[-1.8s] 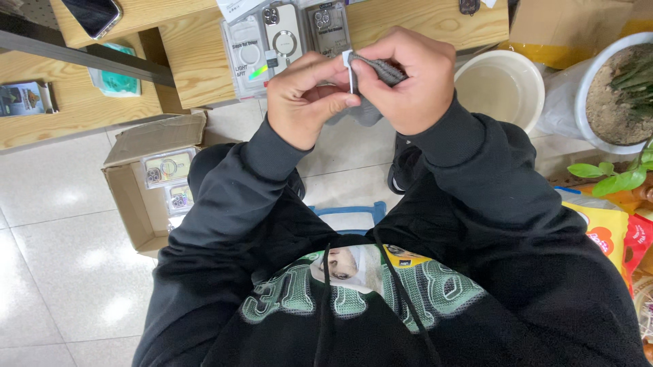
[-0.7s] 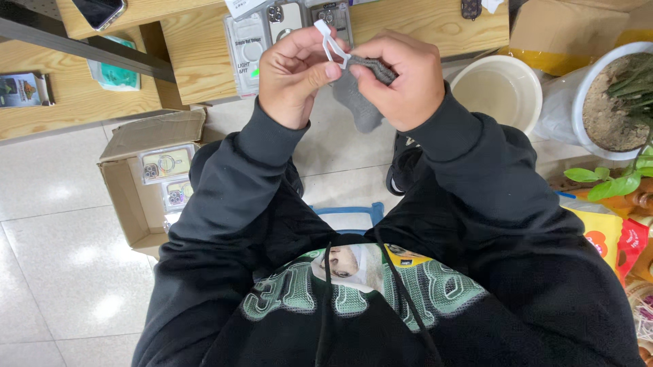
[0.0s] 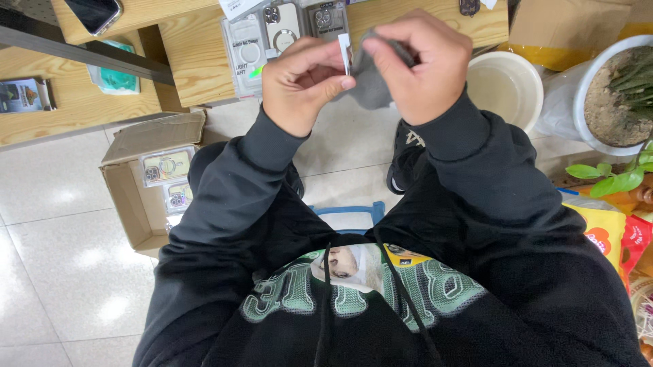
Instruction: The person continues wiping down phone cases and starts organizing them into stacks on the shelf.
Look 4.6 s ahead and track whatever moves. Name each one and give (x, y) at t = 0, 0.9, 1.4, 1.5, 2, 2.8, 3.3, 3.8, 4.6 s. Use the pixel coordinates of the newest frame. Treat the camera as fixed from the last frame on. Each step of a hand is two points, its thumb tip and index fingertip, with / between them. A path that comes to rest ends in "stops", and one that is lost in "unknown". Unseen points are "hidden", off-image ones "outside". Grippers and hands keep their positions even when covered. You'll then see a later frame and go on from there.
white plastic hang tab: (345, 53) (354, 73) (339, 47) (346, 47) (337, 66) (325, 47) (329, 43) (340, 36) (351, 63)
gray cleaning cloth: (375, 73) (372, 71) (377, 50) (364, 55) (327, 28) (356, 51) (348, 77) (354, 78) (353, 85)
left hand: (354, 86)/(343, 48) (359, 92)/(361, 69) (336, 56)/(335, 53) (347, 60)/(344, 53) (339, 65)/(346, 65) (321, 56)/(328, 55) (329, 48)/(319, 25) (357, 66)/(322, 10) (371, 88)/(345, 31)
right hand: (368, 41)/(375, 46) (365, 50)/(378, 55) (384, 15)/(384, 37) (365, 34)/(367, 41) (345, 67)/(334, 52) (380, 26)/(376, 32) (363, 40)/(359, 44) (368, 43)/(370, 41) (356, 40)/(359, 54)

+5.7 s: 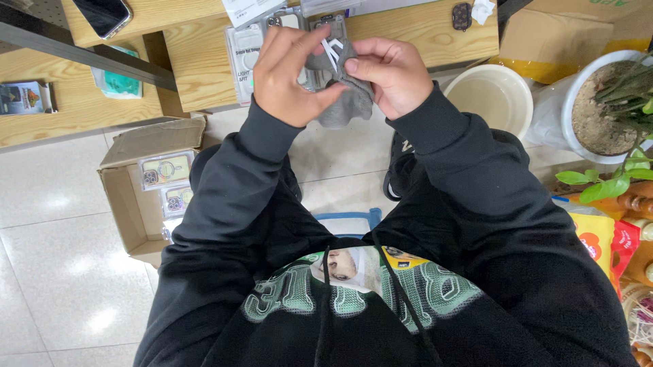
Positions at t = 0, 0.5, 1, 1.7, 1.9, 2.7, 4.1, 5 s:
white plastic hang tab: (333, 51) (282, 18) (265, 10) (316, 27) (333, 29) (385, 33) (356, 59) (323, 76)
gray cleaning cloth: (343, 87) (410, 23) outside outside outside outside hidden hidden
IRIS phone case package: (251, 9) (251, 9) (251, 9) (251, 9) (251, 9) (271, 19) (343, 75) (324, 122)
left hand: (353, 81)/(328, 33) (306, 49)/(264, 3) (288, 43)/outside (331, 57)/(302, 4) (338, 53)/(320, 10) (273, 52)/(255, 38) (325, 72)/(322, 48) (308, 66)/(309, 86)
right hand: (348, 70)/(345, 53) (449, 30)/(452, 43) outside (347, 28)/(340, 24) (328, 54)/(330, 39) (371, 49)/(378, 34) (343, 74)/(347, 67) (349, 74)/(340, 81)

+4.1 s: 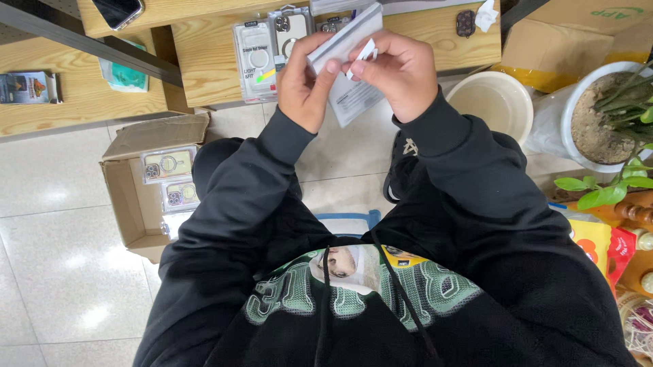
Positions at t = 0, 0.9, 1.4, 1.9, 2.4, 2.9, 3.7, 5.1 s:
white plastic hang tab: (363, 56) (331, 71) (330, 68) (330, 71) (337, 65) (335, 64) (346, 53) (347, 38)
IRIS phone case package: (352, 69) (333, 116) (340, 121) (339, 128) (332, 118) (333, 105) (333, 108) (331, 112)
left hand: (333, 67)/(331, 44) (316, 62)/(316, 82) (315, 62)/(312, 86) (321, 64)/(311, 91) (326, 71)/(321, 78) (323, 81)/(322, 83) (335, 83)/(326, 60) (312, 90)/(341, 47)
right hand: (350, 70)/(354, 63) (357, 70)/(348, 76) (358, 61)/(351, 71) (359, 64)/(351, 73) (355, 76)/(349, 77) (362, 72)/(360, 58) (359, 64)/(365, 66) (364, 72)/(357, 69)

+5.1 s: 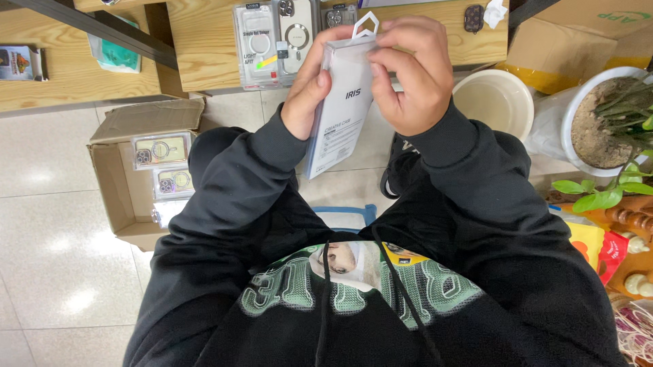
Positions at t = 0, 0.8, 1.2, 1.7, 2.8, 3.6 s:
IRIS phone case package: (342, 105) (349, 106) (345, 104) (348, 109) (293, 54) outside
left hand: (326, 81)/(356, 36) (331, 84)/(358, 43) (328, 81)/(353, 42) (337, 84)/(358, 53) (267, 7)/(261, 4) (389, 189)/(393, 172)
right hand: (383, 64)/(373, 61) (380, 60)/(374, 59) (375, 59)/(368, 63) (373, 58)/(379, 64) (308, 144)/(319, 86) outside

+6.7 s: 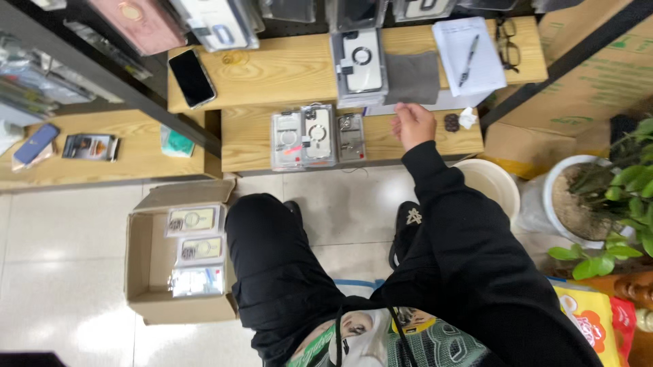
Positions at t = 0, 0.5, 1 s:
right hand: (400, 110)/(395, 119) (365, 158)/(374, 155) (360, 144)/(361, 156)

